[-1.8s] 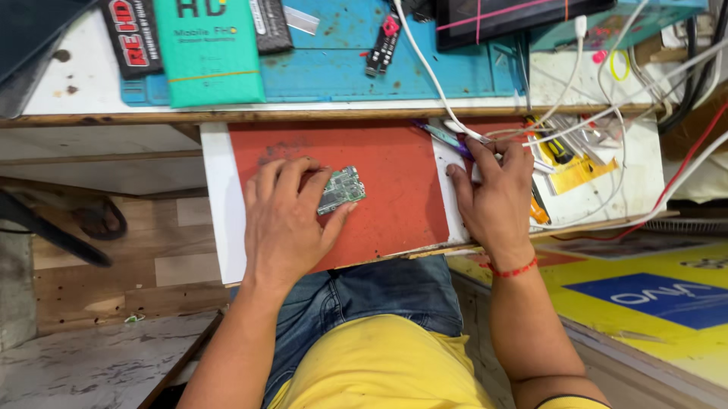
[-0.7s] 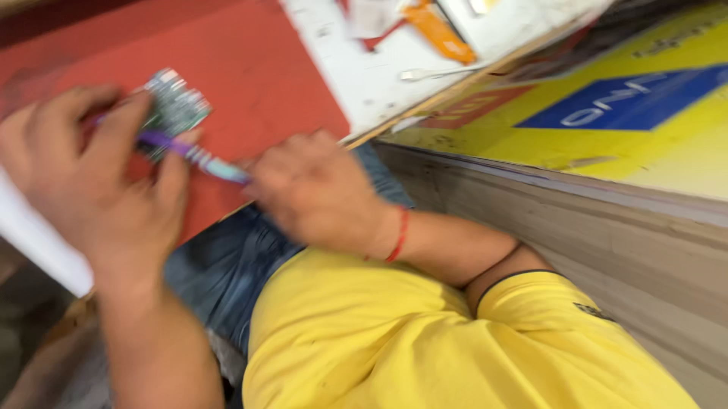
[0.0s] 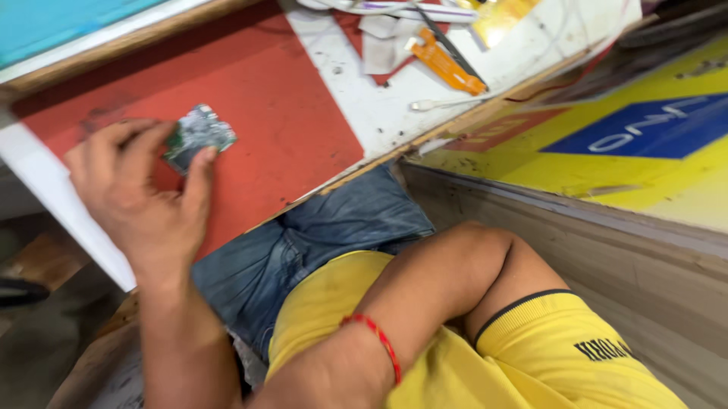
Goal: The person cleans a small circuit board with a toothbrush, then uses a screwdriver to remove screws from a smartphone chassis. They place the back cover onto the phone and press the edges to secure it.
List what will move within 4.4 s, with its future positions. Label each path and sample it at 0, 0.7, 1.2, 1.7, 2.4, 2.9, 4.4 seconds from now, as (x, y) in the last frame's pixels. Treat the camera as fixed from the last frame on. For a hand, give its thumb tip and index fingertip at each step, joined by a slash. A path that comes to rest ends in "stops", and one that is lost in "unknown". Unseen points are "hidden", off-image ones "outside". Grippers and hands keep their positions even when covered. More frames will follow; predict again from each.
small green circuit board: (198, 136) (197, 154) (190, 148) (191, 145) (192, 146) (197, 146) (188, 145)
purple and teal toothbrush: (223, 151) (277, 156) (256, 155) (246, 162) (245, 160) (266, 126) (243, 165)
left hand: (216, 153)/(170, 139) (219, 171)/(165, 145) (210, 179)/(161, 148) (208, 180)/(168, 165) (210, 180)/(158, 163) (209, 187)/(173, 172) (200, 185)/(144, 159)
right hand: outside (304, 161)/(279, 146) (294, 167)/(257, 151) (301, 168)/(247, 148) (304, 166)/(248, 145) (313, 151)/(267, 135) (304, 161)/(244, 148)

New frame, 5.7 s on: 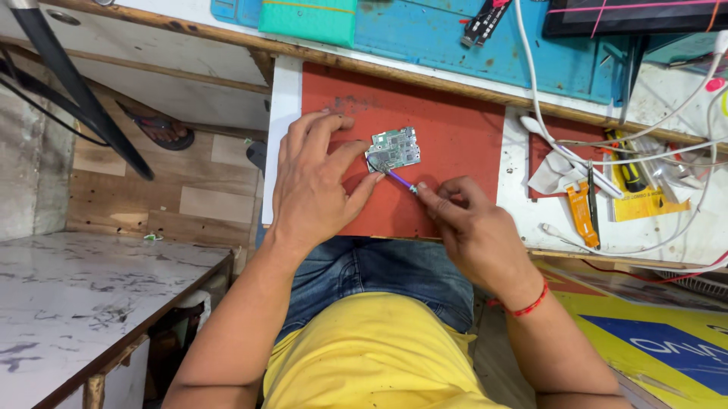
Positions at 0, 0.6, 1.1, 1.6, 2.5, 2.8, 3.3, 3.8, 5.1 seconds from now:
purple and teal toothbrush: (412, 189) (429, 175) (407, 180) (403, 192) (401, 182) (410, 172) (415, 156) (424, 148) (398, 168)
left hand: (376, 180)/(365, 146) (378, 181)/(365, 153) (374, 183)/(364, 151) (377, 183)/(365, 153) (378, 181)/(367, 152) (377, 182)/(367, 144) (368, 185)/(355, 157) (368, 182)/(359, 154) (376, 174)/(358, 131)
right hand: (449, 204)/(428, 176) (449, 208)/(429, 182) (451, 223)/(417, 180) (435, 221)/(411, 183) (442, 217)/(412, 180) (448, 212)/(420, 173) (448, 209)/(425, 160) (445, 204)/(425, 158) (427, 199)/(400, 159)

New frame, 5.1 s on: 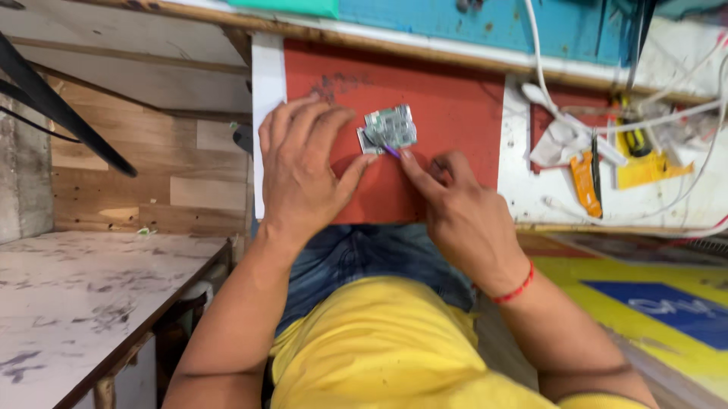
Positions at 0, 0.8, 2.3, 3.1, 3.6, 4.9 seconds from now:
small green circuit board: (388, 130) (389, 126) (361, 132) (383, 128) (377, 140) (352, 99)
purple and teal toothbrush: (392, 151) (416, 125) hidden (406, 125) (437, 128) (414, 133)
left hand: (369, 159)/(348, 115) (370, 159)/(355, 130) (408, 193)/(375, 141) (364, 160)/(353, 127) (364, 165)/(357, 121) (350, 139)/(336, 100)
right hand: (424, 181)/(393, 141) (445, 171)/(413, 138) (427, 188)/(399, 146) (434, 173)/(413, 132) (449, 166)/(456, 127) unknown

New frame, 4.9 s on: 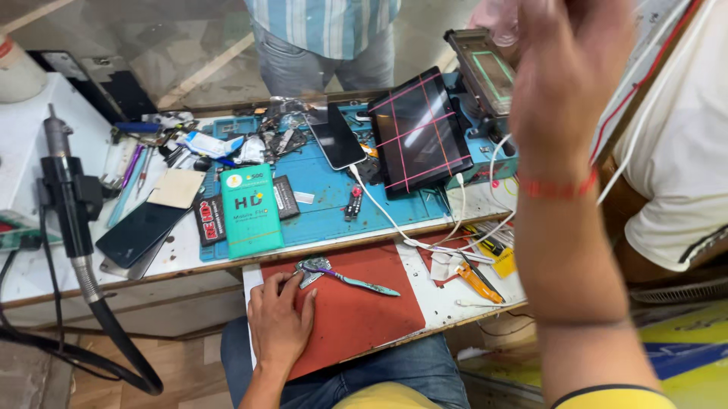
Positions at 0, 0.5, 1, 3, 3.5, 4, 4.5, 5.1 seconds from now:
small green circuit board: (312, 270) (313, 267) (302, 253) stops
open smartphone chassis: hidden hidden hidden (339, 303) (313, 315) (305, 307) stops
blue-grey phone back cover: hidden hidden hidden hidden (377, 223) (335, 207) (336, 205) (335, 215)
left hand: (314, 294)/(300, 274) (313, 288)/(302, 267) (356, 275)/(349, 255) (337, 311)/(342, 304) (313, 324)/(320, 315) (307, 318)/(314, 305) stops

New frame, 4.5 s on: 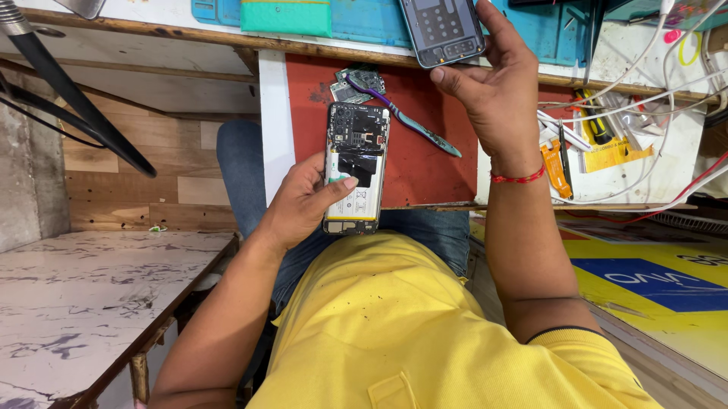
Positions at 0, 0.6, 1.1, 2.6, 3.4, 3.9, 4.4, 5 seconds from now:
purple and teal toothbrush: (403, 116) (403, 116) (419, 121) (476, 146) stops
open smartphone chassis: (355, 168) (353, 169) (343, 159) (385, 151) (378, 146) (376, 145) (367, 142) (360, 140)
blue-grey phone back cover: (440, 20) (428, 43) stops
yellow and black screwdriver: (597, 125) (597, 125) hidden (695, 177) hidden hidden hidden hidden
left hand: (353, 181)/(361, 166) (350, 181)/(359, 167) (338, 180)/(345, 160) (337, 176)/(328, 166) (340, 159)/(323, 134) (342, 158)/(324, 134) (347, 174)/(328, 134) (347, 171)/(328, 145)
right hand: (436, 74)/(479, 3) (447, 77)/(492, 21) (435, 143)/(433, 128) (723, 124)/(716, 123) unknown

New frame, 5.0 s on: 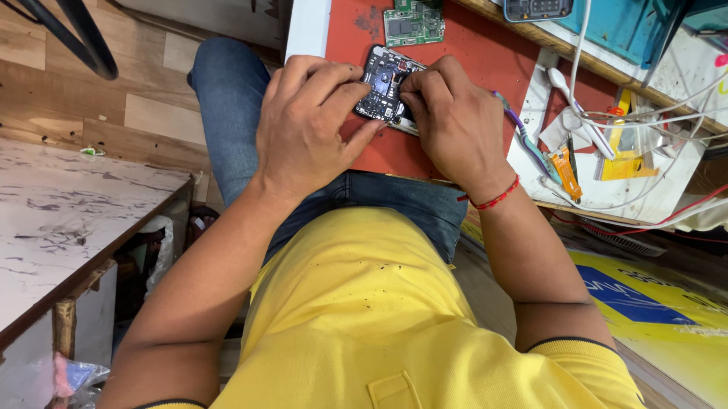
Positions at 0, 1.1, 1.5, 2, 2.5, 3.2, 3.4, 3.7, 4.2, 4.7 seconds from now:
open smartphone chassis: (400, 93) (422, 97) (425, 95) (415, 94) (417, 93) (417, 109) (412, 110) (417, 122) (415, 109) (409, 103)
yellow and black screwdriver: hidden (463, 165) (512, 145) (476, 92) (470, 92) hidden hidden hidden (448, 75) (453, 89)
left hand: (375, 126)/(365, 89) (376, 126)/(365, 92) (378, 126)/(367, 92) (378, 127)/(366, 92) (378, 128)/(366, 93) (373, 129)/(362, 96) (369, 131)/(359, 95) (371, 138)/(357, 103) (352, 127)/(351, 91) (337, 117)/(340, 98)
right hand: (404, 95)/(412, 89) (483, 159)/(518, 161) (479, 130)/(550, 139) (455, 79)/(526, 93) (447, 83)/(516, 94) (424, 99)/(458, 80) (412, 104)/(421, 72) (416, 111)/(422, 88) (422, 87)/(439, 55) (437, 96)/(458, 78)

